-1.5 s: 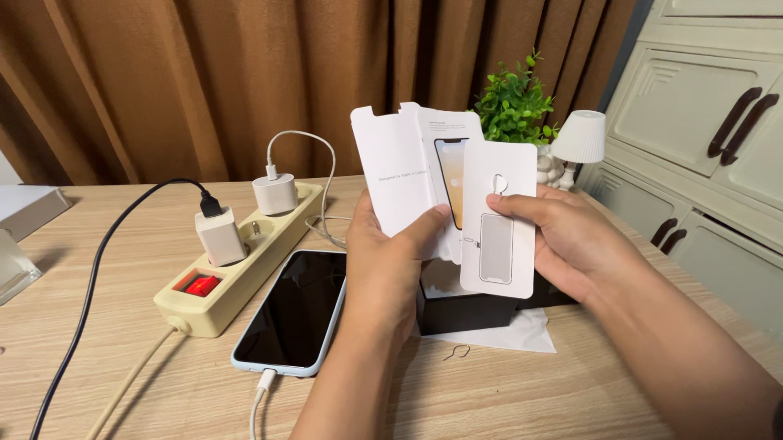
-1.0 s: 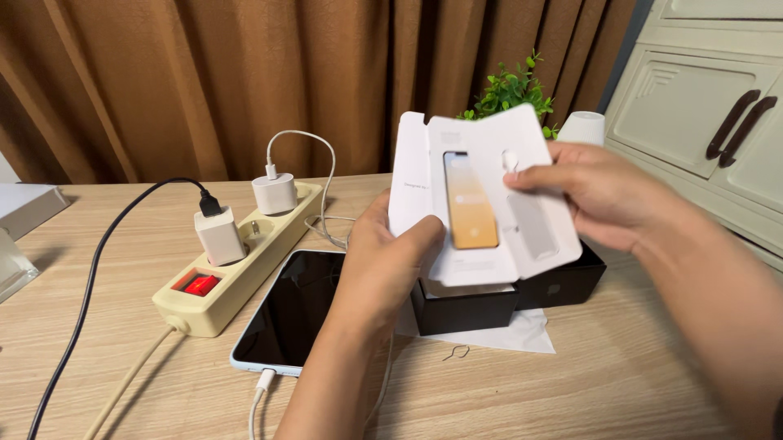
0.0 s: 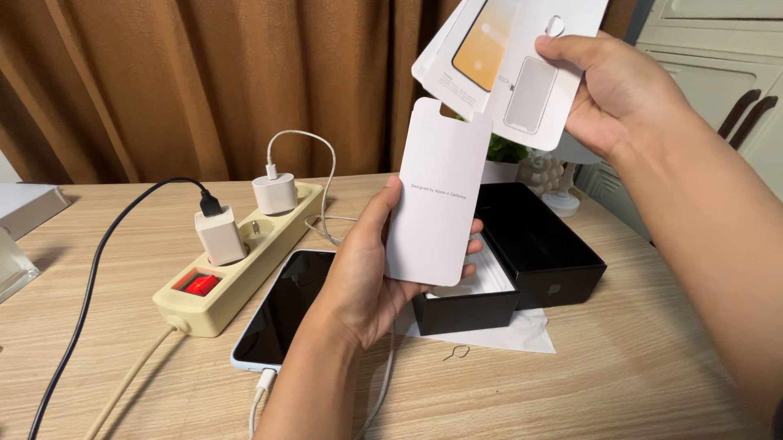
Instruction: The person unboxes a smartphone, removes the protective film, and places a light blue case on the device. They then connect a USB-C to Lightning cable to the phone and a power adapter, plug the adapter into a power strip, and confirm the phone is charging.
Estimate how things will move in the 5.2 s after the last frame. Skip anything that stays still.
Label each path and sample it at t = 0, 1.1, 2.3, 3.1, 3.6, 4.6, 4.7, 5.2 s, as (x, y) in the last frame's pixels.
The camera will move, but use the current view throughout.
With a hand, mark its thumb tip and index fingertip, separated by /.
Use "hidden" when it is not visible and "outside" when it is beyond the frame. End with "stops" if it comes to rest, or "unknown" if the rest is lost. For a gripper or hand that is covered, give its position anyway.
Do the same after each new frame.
white paper document sleeve: (437, 194) (437, 283) (435, 288) (428, 290) (428, 295) (432, 307) stops
folded leaflet with phone picture: (475, 49) (418, 129) (410, 144) (415, 139) (411, 164) (427, 187) (429, 192) (439, 182)
white SIM ejector card: (542, 66) (481, 123) (479, 139) (473, 137) (468, 148) (467, 147) (465, 147) (477, 103)
left hand: (391, 183)/(455, 197) (385, 178)/(477, 192) (388, 182)/(467, 201) (378, 173)/(455, 188) (363, 173)/(461, 189) (380, 181)/(472, 203) (386, 180)/(473, 209) (390, 177)/(468, 200)
right hand: (546, 41)/(532, 31) (470, 111)/(454, 107) (492, 152)/(473, 148) (481, 143)/(461, 148) (475, 158)/(456, 163) (474, 151)/(451, 154) (474, 154)/(451, 154) (486, 113)/(467, 117)

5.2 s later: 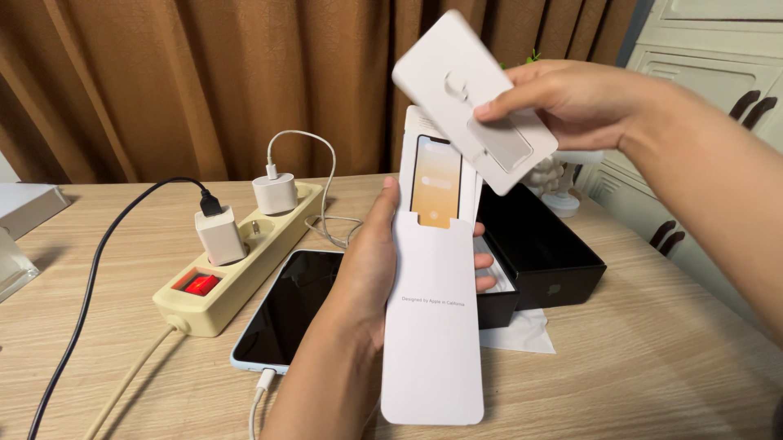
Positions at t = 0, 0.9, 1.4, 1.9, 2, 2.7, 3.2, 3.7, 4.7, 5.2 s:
white paper document sleeve: (432, 307) (431, 305) (423, 301) (423, 308) (425, 308) (423, 309) (423, 314) (445, 251) (451, 244) (454, 249)
folded leaflet with phone picture: (437, 181) (425, 204) (377, 154) (392, 172) (395, 176) (415, 200) hidden hidden hidden hidden
white SIM ejector card: (475, 103) (438, 113) (418, 158) (418, 184) (420, 178) (417, 217) hidden hidden hidden hidden
left hand: (388, 177)/(466, 199) (377, 176)/(453, 191) (362, 181)/(452, 188) (371, 186)/(457, 196) (365, 185)/(454, 193) (355, 182)/(455, 196) (350, 181)/(456, 201) (397, 183)/(455, 204) (409, 247)/(401, 238) (412, 250)/(405, 241)
right hand: (484, 112)/(465, 117) (440, 123)/(442, 92) (417, 172)/(416, 113) (423, 198)/(414, 143) (423, 191)/(412, 137) (429, 144)/(410, 170) (428, 195)/(413, 219) (451, 184)/(440, 166) (463, 224)/(468, 210) (456, 241)/(466, 231)

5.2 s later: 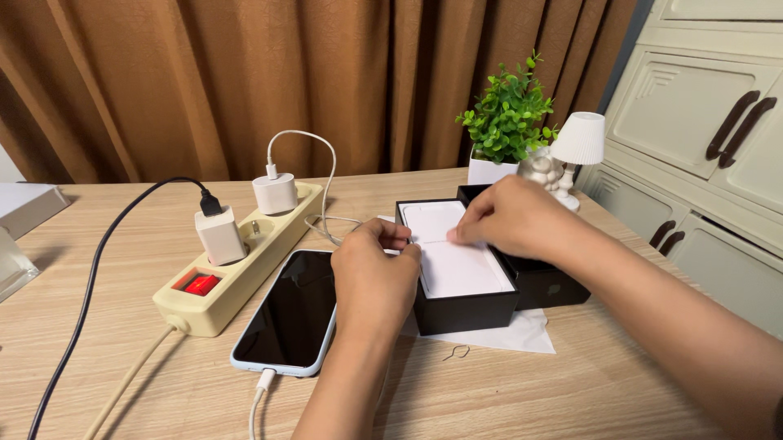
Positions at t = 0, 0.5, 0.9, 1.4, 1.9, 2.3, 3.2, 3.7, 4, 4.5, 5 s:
black phone box base: (458, 271) (458, 271) (458, 271) (457, 271) (466, 272) (464, 278) (472, 314) (478, 329) hidden hidden hidden
black phone box lid: (543, 279) (543, 279) (527, 243) (541, 222) (553, 232) (477, 189) (475, 237) (462, 241) (467, 256) (466, 262) (468, 270)
smartphone in light blue case: (292, 310) (292, 310) (292, 310) (292, 310) (292, 310) (292, 310) (292, 310) (292, 310) (292, 310) (292, 310) (322, 295)
left hand: (411, 248)/(405, 240) (422, 257)/(409, 244) (421, 251)/(408, 241) (420, 250)/(408, 243) (426, 251)/(410, 243) (419, 234)/(418, 243) (380, 210)/(416, 245) (412, 214)/(405, 256) (422, 230)/(405, 271) (421, 243)/(403, 288) (331, 285)/(288, 279)
right hand: (455, 240)/(466, 230) (452, 244)/(452, 221) (542, 235)/(563, 224) (580, 204)/(585, 203) (565, 195)/(575, 197) (483, 234)/(510, 185) (465, 241)/(503, 195) (429, 256)/(471, 202) (443, 271)/(463, 225) (438, 280)/(465, 234) (443, 268)/(472, 227)

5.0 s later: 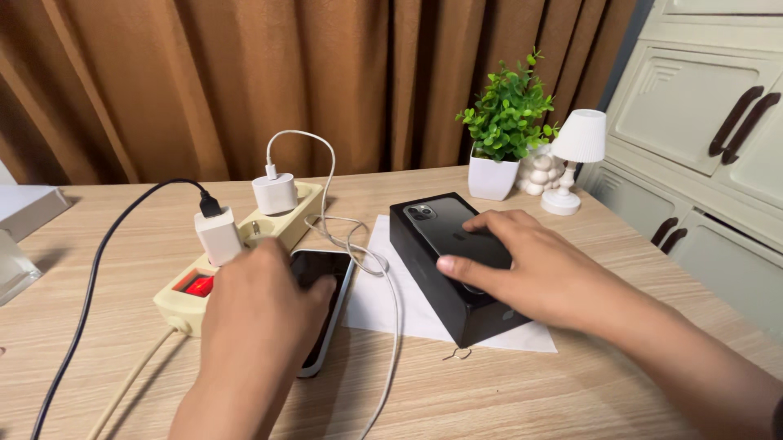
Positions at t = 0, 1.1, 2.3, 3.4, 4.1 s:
smartphone in light blue case: (321, 293) (337, 195) (458, 224) (461, 235) (466, 234)
left hand: (330, 284)/(287, 278) (392, 233)/(285, 197) (405, 199)/(397, 206) (433, 245)/(426, 258) (451, 253)/(437, 268)
right hand: (443, 267)/(471, 225) (464, 213)/(436, 217) (497, 211)/(483, 220) (512, 231)/(496, 216) (543, 220)/(525, 212)

